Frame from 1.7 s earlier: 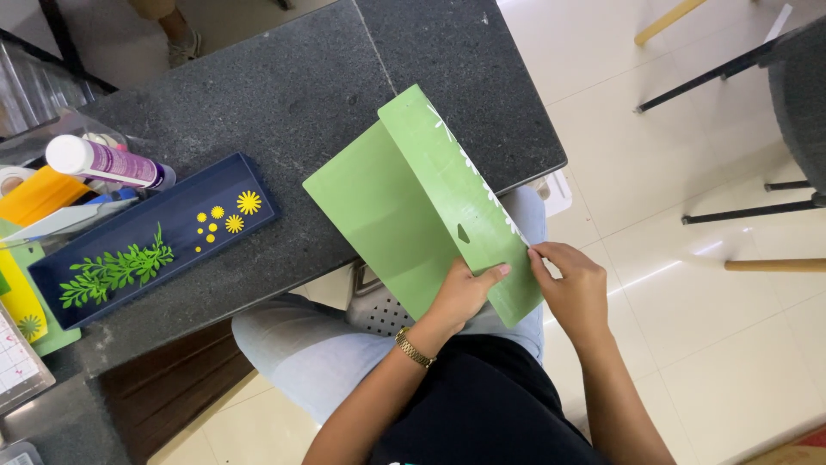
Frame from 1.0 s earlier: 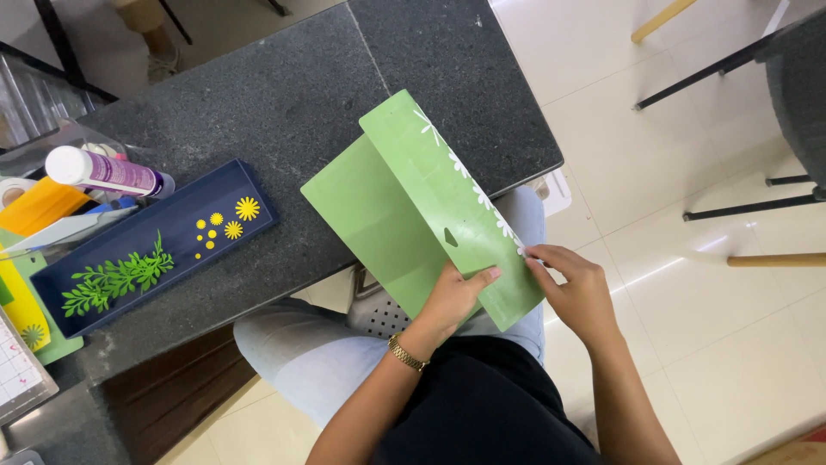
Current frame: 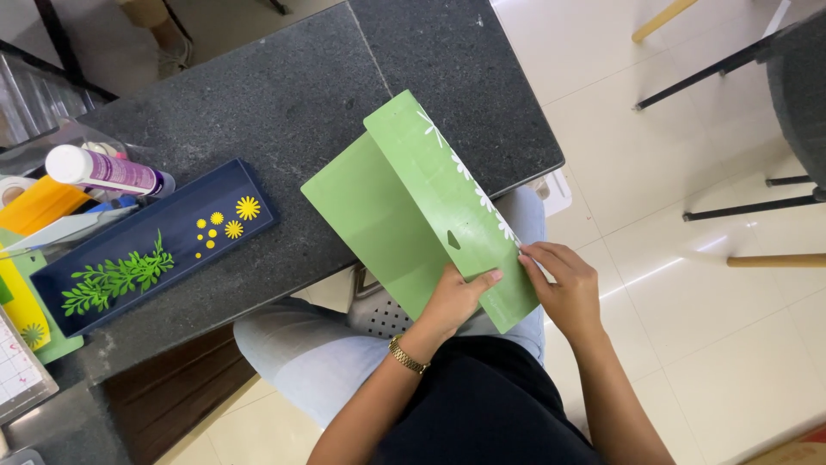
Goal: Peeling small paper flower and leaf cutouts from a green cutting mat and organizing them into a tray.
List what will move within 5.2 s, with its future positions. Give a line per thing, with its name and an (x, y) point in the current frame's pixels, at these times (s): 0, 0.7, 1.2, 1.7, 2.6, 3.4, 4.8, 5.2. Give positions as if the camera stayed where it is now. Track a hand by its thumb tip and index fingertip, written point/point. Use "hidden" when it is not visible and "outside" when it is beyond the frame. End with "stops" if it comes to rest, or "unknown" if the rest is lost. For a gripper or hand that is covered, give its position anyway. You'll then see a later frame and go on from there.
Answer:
small white paper flower: (520, 247) (525, 247) (524, 248) (517, 246) (514, 246) (519, 253) (507, 265) (506, 264)
left hand: (507, 267)/(499, 252) (505, 268)/(498, 250) (503, 271)/(494, 249) (500, 274)/(490, 245) (501, 275)/(504, 256) (499, 274)/(492, 248) (474, 282)/(469, 249) (474, 278)/(469, 246)
right hand: (520, 254)/(522, 249) (534, 249)/(535, 250) (532, 243)/(530, 240) (521, 249)/(520, 245) (522, 253)/(518, 251) (520, 253)/(521, 242) (500, 255)/(502, 249) (501, 261)/(501, 252)

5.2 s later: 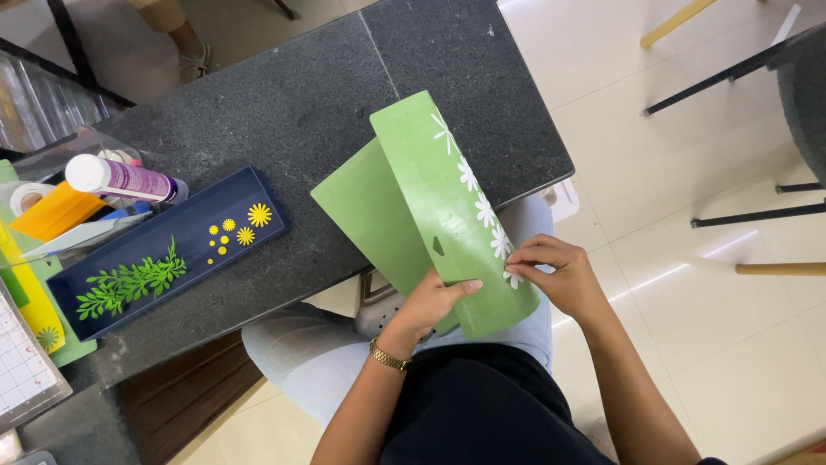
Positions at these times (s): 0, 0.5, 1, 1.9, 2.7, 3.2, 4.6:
small white paper flower: (514, 274) (517, 275) (518, 273) (516, 267) (520, 258) (527, 255) (510, 251)
left hand: (481, 286)/(476, 254) (484, 284)/(480, 250) (488, 286)/(489, 256) (486, 284)/(479, 248) (496, 278)/(496, 255) (500, 276)/(499, 253) (498, 293)/(494, 266)
right hand: (509, 270)/(509, 262) (516, 268)/(512, 261) (514, 271)/(518, 264) (507, 276)/(524, 269) (519, 259)/(526, 265) (531, 250)/(530, 261) (514, 284)/(515, 261)

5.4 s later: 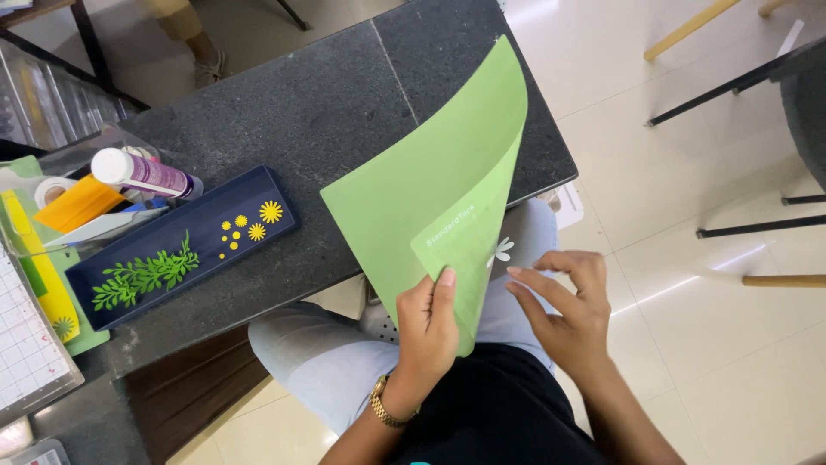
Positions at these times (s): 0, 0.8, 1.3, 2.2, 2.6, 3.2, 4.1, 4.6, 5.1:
left hand: (448, 275)/(436, 318) (451, 275)/(436, 318) (463, 278)/(444, 319) (459, 275)/(442, 316) (458, 274)/(442, 316) (467, 277)/(448, 317) (471, 282)/(455, 322) (481, 293)/(464, 330) (470, 290)/(460, 327)
right hand: (509, 278)/(511, 271) (494, 264)/(498, 268) (501, 269)/(501, 270) (500, 273)/(500, 268) (500, 268)/(498, 271) (505, 272)/(507, 273) (503, 269)/(507, 276) (511, 275)/(506, 280) (516, 273)/(510, 275)

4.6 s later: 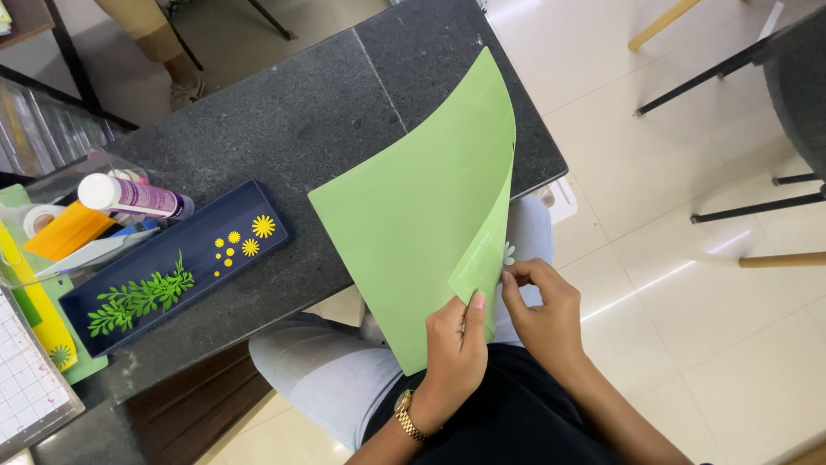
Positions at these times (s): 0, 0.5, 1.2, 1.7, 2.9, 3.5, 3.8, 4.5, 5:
green cutting mat: (429, 213) (428, 213) (413, 217) (365, 221) (388, 222) stops
small white paper flower: (507, 257) (507, 258) (462, 265) (388, 266) (412, 280) (421, 279) (422, 279) (427, 281) (430, 282)
left hand: (478, 297)/(464, 335) (467, 294)/(459, 333) (398, 290)/(406, 323) (294, 265)/(297, 233) (339, 276)/(336, 241) (345, 274)/(342, 239) stops
right hand: (507, 277)/(503, 283) (512, 275)/(507, 277) (493, 286)/(492, 275) (409, 290)/(396, 278) (412, 268)/(405, 268) (430, 269)/(425, 271) (429, 268)/(422, 271) (432, 269)/(427, 271) (437, 272)/(431, 276)

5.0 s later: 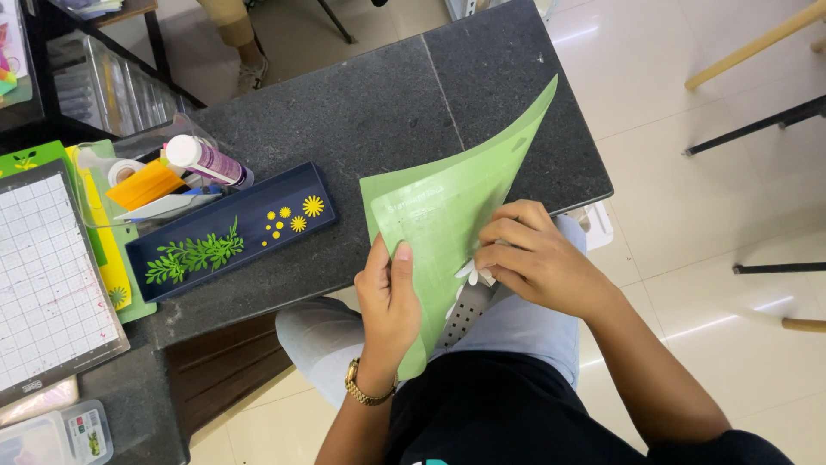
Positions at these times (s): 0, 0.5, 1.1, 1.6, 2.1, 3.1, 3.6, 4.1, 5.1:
green cutting mat: (439, 214) (435, 214) (400, 137) (483, 159) (489, 157) (489, 157) (489, 157) (494, 154) (518, 215)
small white paper flower: (474, 271) (492, 286) (574, 248) (551, 259) (470, 289) (285, 174) (288, 144) stops
small white paper flower: hidden hidden (370, 129) (429, 172) (431, 173) (431, 173) (431, 173) (428, 171) (458, 221)
left hand: (397, 255)/(395, 222) (388, 252)/(386, 217) (291, 234)/(286, 216) (407, 240)/(370, 226) (471, 292)/(464, 286) (281, 173)/(278, 172) (281, 137)/(280, 137) (389, 154)/(375, 128) (425, 205)/(401, 195)
right hand: (481, 264)/(476, 266) (495, 281)/(490, 284) (595, 256)/(588, 236) (566, 263)/(566, 261) (474, 291)/(477, 281) (499, 252)/(494, 243) (536, 237)/(529, 233) (554, 238)/(557, 223) (585, 278)/(591, 251)

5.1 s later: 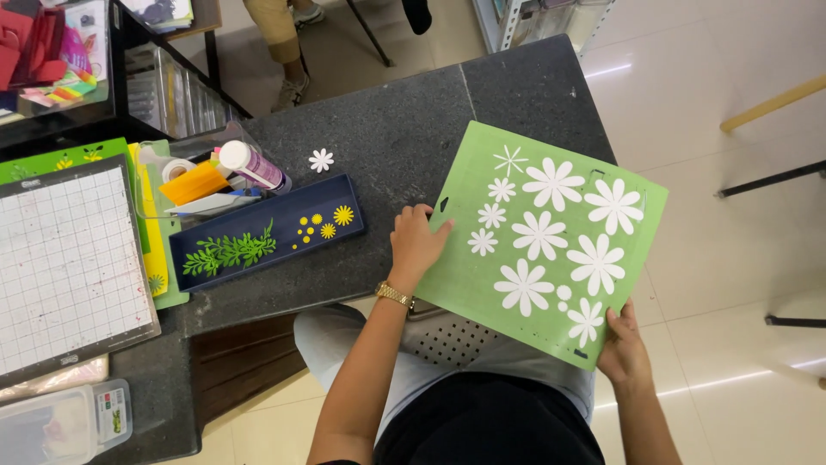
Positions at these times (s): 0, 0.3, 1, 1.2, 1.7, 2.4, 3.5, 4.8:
green cutting mat: (542, 240) (529, 244) (580, 328) (586, 337) (592, 344) (590, 354) (582, 335) (580, 333)
small white paper flower: (481, 242) (481, 250) (559, 372) (566, 385) (574, 397) (578, 408) (570, 392) (567, 394)
left hand: (451, 222)/(429, 212) (444, 230)/(443, 221) (530, 319)/(548, 309) (539, 326)/(556, 317) (547, 335)/(566, 325) (549, 343)/(568, 332) (539, 328)/(557, 316) (540, 328)/(557, 316)
right hand: (606, 309)/(614, 283) (593, 317)/(599, 289) (573, 420)/(564, 397) (609, 415)/(600, 396) (580, 378)/(578, 370) (574, 394)/(577, 384) (581, 385)/(581, 383) (562, 379)/(564, 380)

